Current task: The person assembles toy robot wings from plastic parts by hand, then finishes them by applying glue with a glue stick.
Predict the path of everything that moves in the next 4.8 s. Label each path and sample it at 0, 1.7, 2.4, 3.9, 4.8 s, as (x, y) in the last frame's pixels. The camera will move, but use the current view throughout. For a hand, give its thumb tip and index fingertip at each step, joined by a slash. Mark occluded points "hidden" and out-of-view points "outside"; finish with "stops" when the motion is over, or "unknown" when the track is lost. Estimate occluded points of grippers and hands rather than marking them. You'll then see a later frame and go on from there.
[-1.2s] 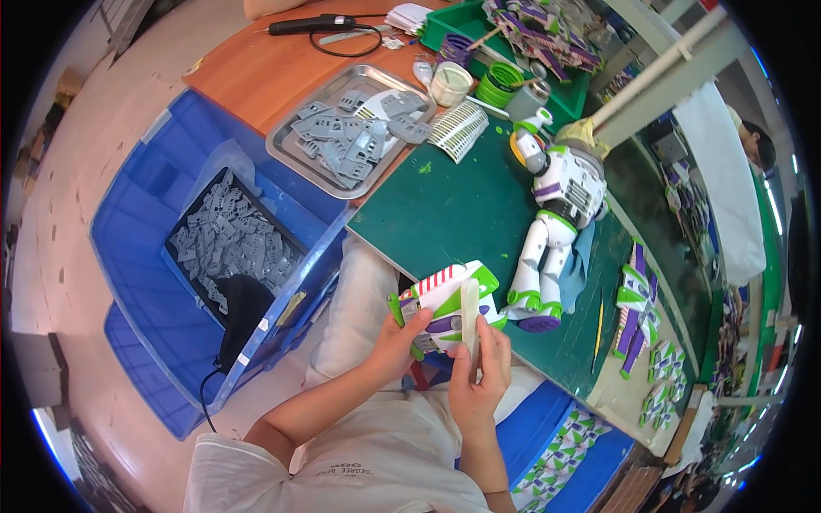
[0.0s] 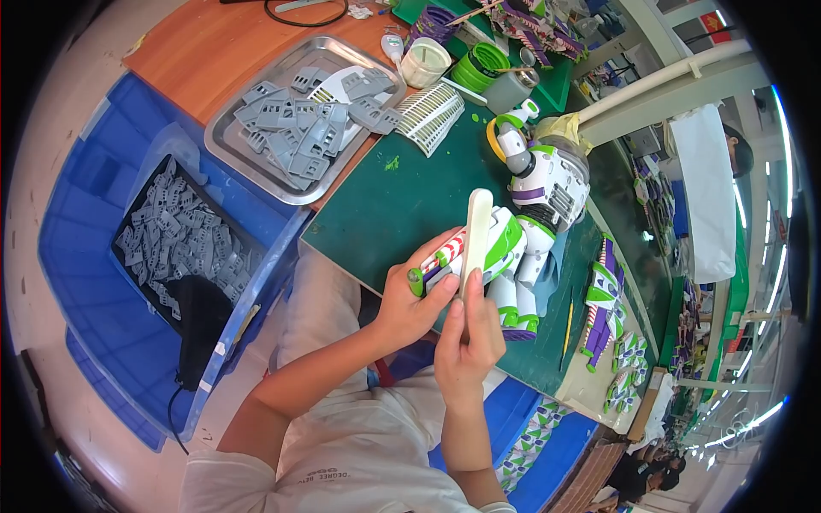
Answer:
white, green and purple toy wing pack: (472, 254) (459, 243) (464, 256) (452, 229) (459, 230)
cream sanding stick: (476, 244) (484, 202) (578, 316) (558, 339) (558, 339)
light blue cloth: (552, 272) (552, 272) (552, 272) (544, 256) (579, 248)
left hand: (456, 276)/(454, 232) (445, 262)/(446, 227) (430, 261)/(437, 241) (414, 221)/(428, 200) (435, 230)/(441, 216)
right hand: (460, 307)/(477, 273) (479, 274)/(498, 238) (560, 321)/(573, 305) (559, 253)/(568, 246) (578, 263)/(584, 247)

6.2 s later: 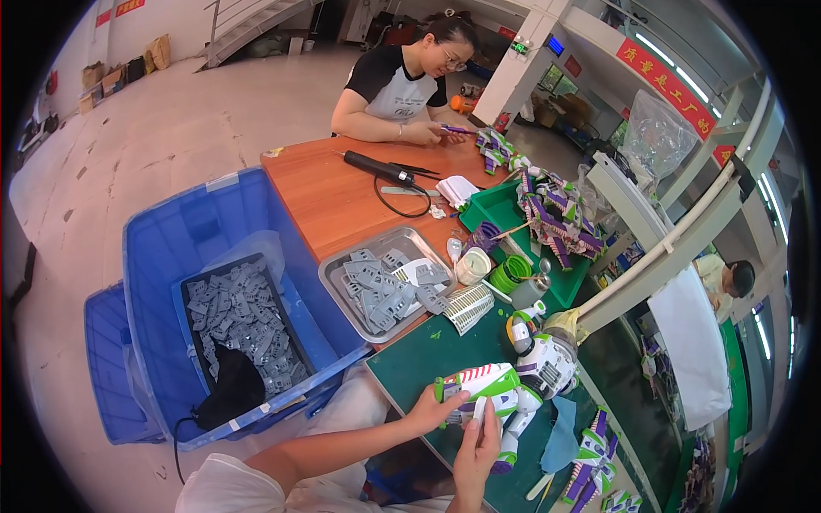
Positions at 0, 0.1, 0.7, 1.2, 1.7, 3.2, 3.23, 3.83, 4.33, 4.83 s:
white, green and purple toy wing pack: (481, 390) (480, 391) (483, 396) (486, 400) (489, 400) (476, 398) (477, 397) (513, 388) (541, 362) (541, 365)
white and gray buffing stick: (480, 413) (479, 414) (483, 426) (483, 427) (486, 423) (510, 413) (533, 417) (533, 465) stops
left hand: (467, 393)/(470, 386) (466, 396)/(469, 388) (471, 404)/(477, 379) (474, 408)/(479, 383) (476, 406)/(479, 384) (467, 403)/(468, 385) (466, 402)/(466, 385) (497, 398)/(501, 385) (509, 354)/(509, 349) (534, 348)/(528, 338)
right hand: (476, 423)/(490, 401) (475, 426)/(489, 404) (476, 425)/(492, 401) (479, 422)/(489, 397) (482, 421)/(492, 394) (495, 419)/(510, 393) (505, 419)/(523, 394) (520, 389)/(557, 363) (565, 350)/(571, 333) (566, 350)/(567, 339)

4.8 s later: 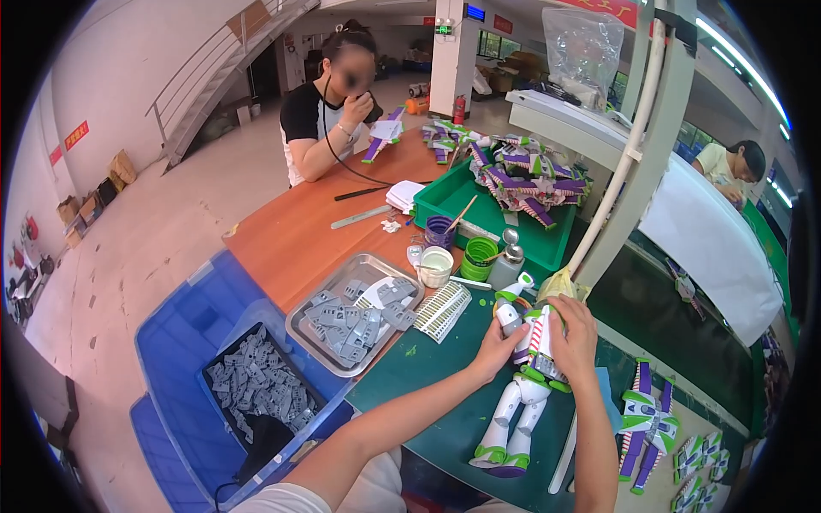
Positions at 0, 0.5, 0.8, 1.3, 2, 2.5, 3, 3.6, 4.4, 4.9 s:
white, green and purple toy wing pack: (541, 341) (546, 331) (544, 336) (544, 331) (555, 384) outside outside outside hidden hidden
white, green and purple toy wing pack: (638, 414) (638, 414) (638, 414) (638, 414) (638, 414) (638, 414) (638, 414) (638, 414) (639, 411) (609, 476)
left hand: (525, 326)/(520, 316) (481, 311)/(491, 309) (473, 247)/(487, 248) (531, 326)/(548, 306) (554, 413)/(539, 359) outside outside/(577, 506) outside/(582, 509) (624, 456)/(620, 454) (553, 486)/(551, 486)
right hand: (557, 317)/(556, 304) (556, 307)/(554, 297) (554, 311)/(553, 303) (623, 307)/(617, 303) (600, 404)/(602, 382) outside outside outside outside/(637, 509) (692, 452)/(691, 443)

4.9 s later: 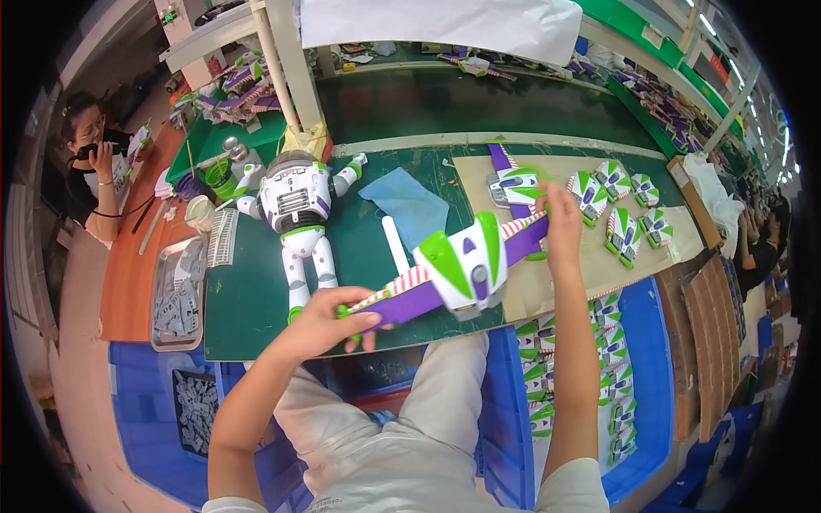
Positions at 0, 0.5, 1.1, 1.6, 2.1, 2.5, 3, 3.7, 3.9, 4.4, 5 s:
white, green and purple toy wing pack: (463, 265) (362, 285) (344, 222) (294, 304) (273, 295) (292, 295) (276, 311) (276, 344) (275, 349) (278, 344) (279, 353)
white and gray buffing stick: (395, 246) (395, 246) (395, 246) (395, 246) (395, 246) (395, 246) (407, 249) (377, 305) (389, 302) (399, 297) (392, 284)
left hand: (377, 312)/(386, 314) (241, 258)/(250, 293) (226, 296)/(279, 267) (236, 277)/(269, 289) (203, 304)/(243, 301) (293, 330)/(255, 300) (258, 335)/(246, 309) (274, 368)/(256, 328) (276, 369)/(258, 332) (277, 367)/(261, 331) (264, 364)/(262, 333)
right hand: (560, 189)/(553, 182) (409, 236)/(412, 195) (338, 216)/(336, 202) (274, 334)/(271, 285) (258, 306)/(265, 264) (305, 241)/(291, 245) (399, 249)/(407, 226) (345, 333)/(297, 333) (354, 337)/(308, 333) (350, 330)/(304, 329) (336, 321)/(293, 327)

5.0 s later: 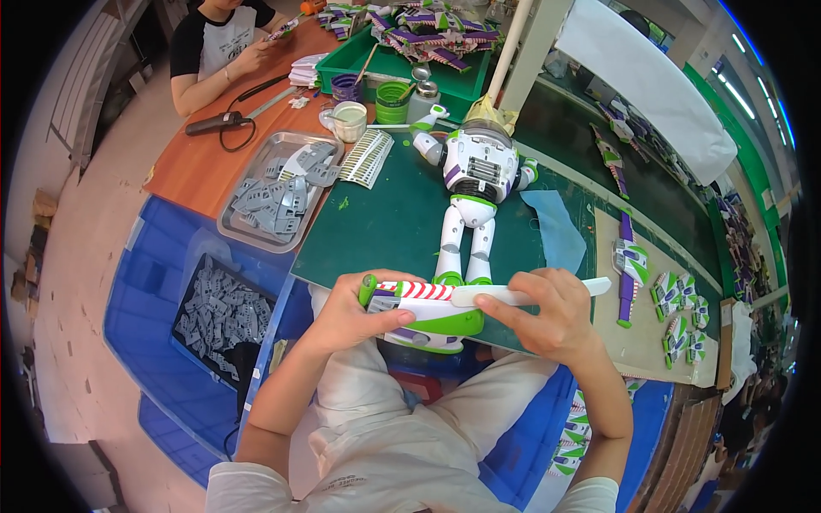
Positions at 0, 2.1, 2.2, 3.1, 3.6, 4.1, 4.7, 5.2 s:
white, green and purple toy wing pack: (423, 313) (481, 157) (481, 157) (494, 161) (496, 186) (582, 407) (557, 492) hidden
white and gray buffing stick: (531, 292) (531, 275) stops
left hand: (413, 320)/(415, 285) (453, 168)/(450, 157) (451, 165)/(450, 155) (483, 150)/(485, 130) (462, 179)/(460, 158) (562, 370)/(571, 340) (603, 334)/(600, 319) (631, 296)/(619, 291)
right hand: (516, 310)/(487, 300) (487, 133)/(487, 125) (489, 132)/(488, 124) (567, 162)/(556, 154) (539, 203)/(534, 186) (609, 418)/(605, 403) outside (634, 343)/(646, 334)

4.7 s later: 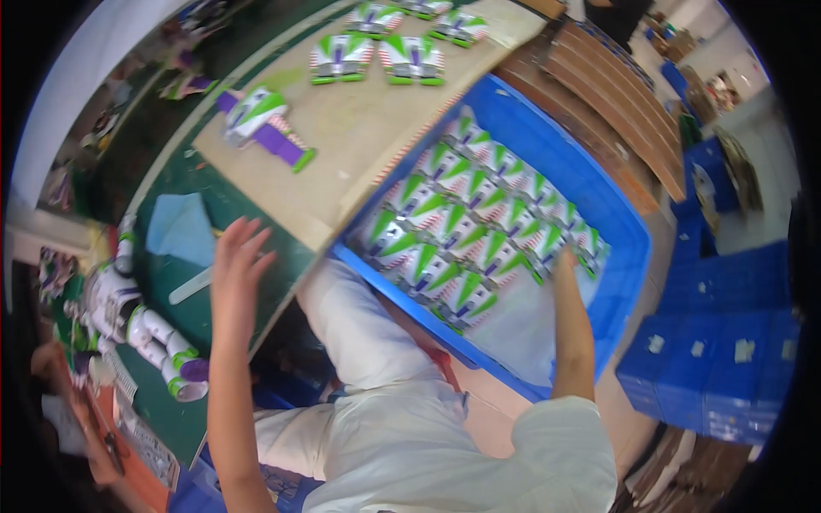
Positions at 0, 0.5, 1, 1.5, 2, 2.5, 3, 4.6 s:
white, green and purple toy wing pack: (255, 117) (247, 118) (246, 171) (176, 292) (153, 386) (156, 420) (111, 335) (117, 278)
left hand: (258, 237)/(260, 216) (272, 140)/(276, 145) (133, 186)/(152, 195) (101, 374)/(121, 379) (113, 433)/(110, 382) (127, 434)/(129, 401) (117, 380)/(117, 357) (97, 319)/(83, 309)
right hand: (584, 246)/(583, 258) (336, 150)/(338, 123) (333, 162)/(330, 172) (219, 187)/(221, 190) (130, 403)/(126, 378) (164, 451)/(128, 427) (96, 342)/(74, 316) (99, 204)/(98, 184)

